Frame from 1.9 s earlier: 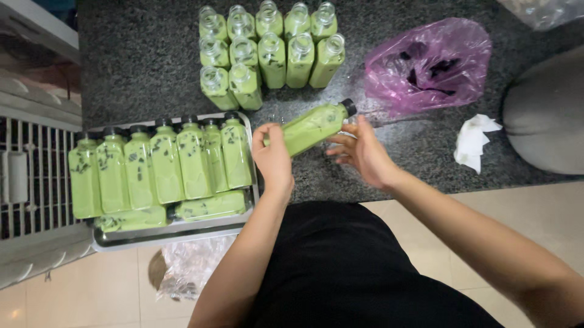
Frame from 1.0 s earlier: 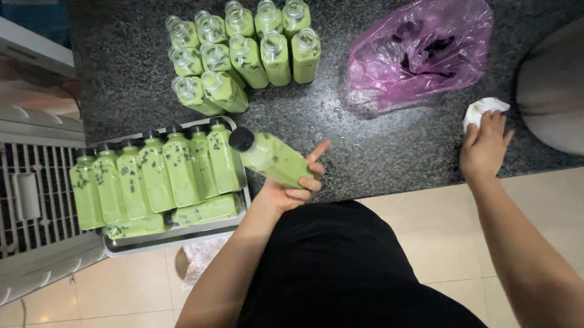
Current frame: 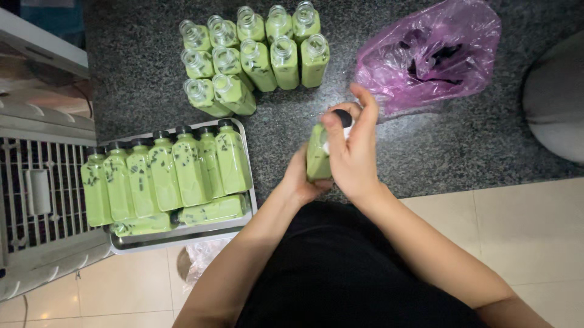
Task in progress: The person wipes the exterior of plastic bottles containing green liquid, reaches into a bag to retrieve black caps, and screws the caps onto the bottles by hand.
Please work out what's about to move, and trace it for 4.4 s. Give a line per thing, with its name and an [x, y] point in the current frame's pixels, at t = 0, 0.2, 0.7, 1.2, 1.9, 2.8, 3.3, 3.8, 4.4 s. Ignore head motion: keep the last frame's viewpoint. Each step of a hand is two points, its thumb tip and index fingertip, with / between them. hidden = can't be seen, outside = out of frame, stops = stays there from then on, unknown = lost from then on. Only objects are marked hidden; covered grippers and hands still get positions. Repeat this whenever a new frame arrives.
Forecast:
plastic bottle of green drink: [321, 150] [321, 155] [337, 180] [307, 142] [219, 165] [204, 171] stops
white tissue: [339, 138] [324, 152] [304, 187] [314, 156] [178, 211] [284, 157] [229, 181] [320, 169] [241, 185]
left hand: [314, 135]/[331, 140] [307, 141]/[324, 148] [342, 163]/[352, 185] [278, 145]/[289, 145] [193, 222]/[180, 216] [215, 153]/[246, 140] [241, 134]/[271, 132] [190, 124]/[220, 97] [222, 142]/[248, 128]
right hand: [327, 117]/[355, 86] [331, 112]/[328, 98] [348, 198]/[307, 171] [354, 116]/[345, 109] [200, 165]/[210, 161] [320, 138]/[328, 135] [272, 172]/[265, 146] [346, 154]/[340, 144] [281, 168]/[267, 153]

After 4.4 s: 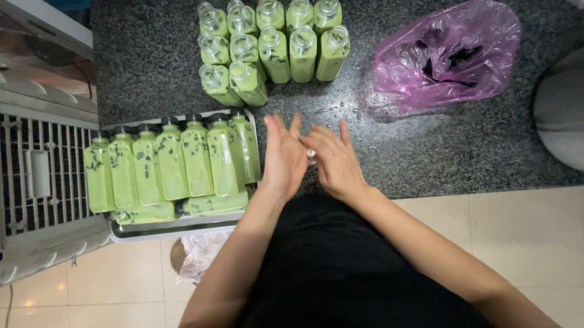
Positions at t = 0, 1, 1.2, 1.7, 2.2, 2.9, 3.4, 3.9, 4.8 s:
white tissue: [311, 156] [324, 151] [328, 148] [322, 149] [291, 103] [338, 100] [333, 102] [361, 117] [362, 137]
left hand: [262, 120]/[279, 110] [309, 145]/[311, 138] [307, 151]/[303, 135] [311, 157]/[315, 150] [268, 168]/[275, 153] [277, 165]/[290, 154] [276, 170]/[289, 156] [280, 168]/[295, 160] [304, 154]/[318, 143]
right hand: [316, 151]/[304, 134] [342, 154]/[340, 138] [351, 145]/[350, 134] [319, 149]/[321, 140] [298, 113]/[289, 92] [316, 124]/[314, 103] [306, 123]/[320, 98] [342, 137]/[353, 115] [345, 166]/[353, 138]

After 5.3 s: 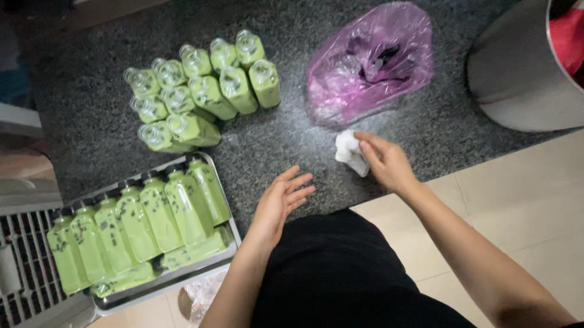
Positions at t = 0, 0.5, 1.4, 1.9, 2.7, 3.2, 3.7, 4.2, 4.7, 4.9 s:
plastic bottle of green drink: [193, 129] [193, 129] [193, 129] [193, 129] [194, 126] [226, 137] [251, 149] [251, 150] [254, 149] [253, 146]
purple plastic bag: [370, 66] [367, 55] [370, 51] [359, 54] stops
black bottle cap: hidden hidden hidden [342, 44] [155, 127] [195, 143] [209, 173] [212, 171] [221, 168] [225, 167]
left hand: [285, 180]/[297, 167] [352, 119]/[358, 92] [353, 93]/[349, 66] [271, 146]/[254, 128] [206, 190]/[182, 178] [219, 172]/[176, 160] [252, 168]/[228, 150] [248, 170]/[226, 153] [252, 167]/[227, 154] [253, 167]/[225, 154]
right hand: [365, 145]/[358, 135] [383, 60]/[377, 39] [380, 53]/[371, 46] [338, 56]/[341, 34] [158, 141]/[150, 118] [196, 156]/[186, 137] [223, 179]/[198, 166] [228, 174]/[204, 167] [227, 176]/[220, 154] [222, 172]/[238, 150]

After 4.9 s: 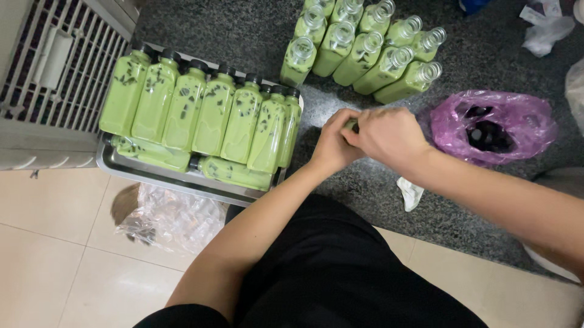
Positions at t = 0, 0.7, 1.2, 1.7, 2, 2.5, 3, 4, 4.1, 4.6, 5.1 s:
plastic bottle of green drink: [351, 128] [357, 138] [357, 154] [380, 133] [359, 127] [310, 142] [162, 99] [126, 86] stops
plastic bottle of green drink: [297, 61] [297, 61] [297, 61] [297, 61] [297, 61] [297, 61] [297, 61] [297, 61] [299, 51] [364, 105] [393, 133]
black bottle cap: [360, 132] [368, 139] [380, 144] [347, 122] [328, 110] [297, 90] [167, 59] [142, 37] stops
left hand: [371, 149]/[361, 121] [363, 161]/[369, 130] [377, 171]/[387, 146] [403, 152]/[401, 124] [398, 133]/[400, 100] [316, 108]/[287, 96] [176, 121]/[134, 97] [314, 71]/[281, 35] [317, 66]/[288, 40] [381, 116]/[362, 88] [405, 149]/[397, 118]
right hand: [347, 134]/[376, 126] [362, 147]/[372, 126] [371, 145]/[387, 132] [402, 117]/[409, 121] [408, 103]/[410, 123] [307, 170]/[327, 126] [215, 162]/[213, 135] [335, 140]/[328, 133] [352, 140]/[346, 134] [479, 147]/[482, 141] [472, 137]/[482, 136]

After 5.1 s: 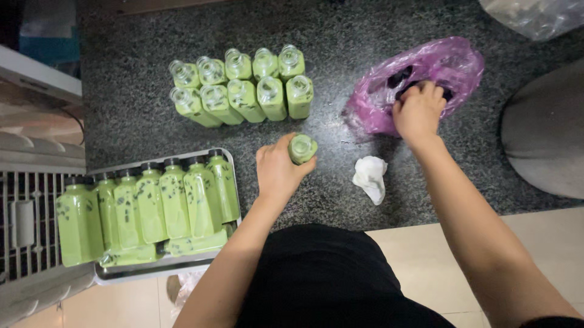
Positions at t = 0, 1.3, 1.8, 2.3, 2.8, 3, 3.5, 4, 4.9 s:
plastic bottle of green drink: [301, 150] [288, 155] [291, 155] [292, 149] [291, 149] [292, 141] [283, 198] [285, 204] [300, 209]
black bottle cap: hidden [290, 150] [295, 151] [297, 142] [292, 143] [297, 131] [290, 171] hidden hidden
left hand: [316, 160]/[296, 136] [309, 166]/[295, 136] [309, 169]/[305, 135] [311, 155]/[296, 132] [308, 161]/[307, 126] [314, 148]/[302, 123] [298, 203]/[308, 173] [312, 199]/[311, 164] [324, 219]/[329, 165]
right hand: [397, 104]/[405, 99] [287, 164]/[291, 145] [296, 165]/[285, 145] [290, 150]/[308, 142] [291, 159]/[288, 138] [286, 139]/[305, 132] [291, 190]/[273, 162] [286, 164]/[288, 153] [303, 196]/[308, 181]

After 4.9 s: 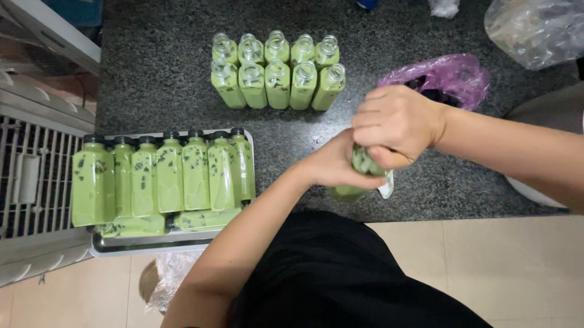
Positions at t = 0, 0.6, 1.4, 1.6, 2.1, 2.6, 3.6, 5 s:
plastic bottle of green drink: [360, 169] [332, 150] [350, 147] [331, 153] [276, 160] [163, 158] [130, 179] [130, 179]
plastic bottle of green drink: [227, 85] [227, 85] [227, 85] [227, 85] [227, 85] [227, 85] [227, 85] [339, 138]
black bottle cap: hidden hidden hidden hidden [247, 122] [158, 122] [129, 136] [129, 136]
left hand: [379, 181]/[384, 134] [348, 166]/[345, 133] [366, 157]/[358, 131] [362, 149]/[351, 122] [267, 134]/[255, 126] [172, 180]/[129, 168] [229, 112]/[202, 87] [348, 145]/[338, 128]
right hand: [374, 151]/[377, 138] [333, 165]/[338, 144] [349, 131]/[358, 134] [356, 119]/[363, 130] [284, 184]/[292, 156] [206, 216]/[204, 179] [291, 165]/[287, 159] [424, 109]/[435, 99]

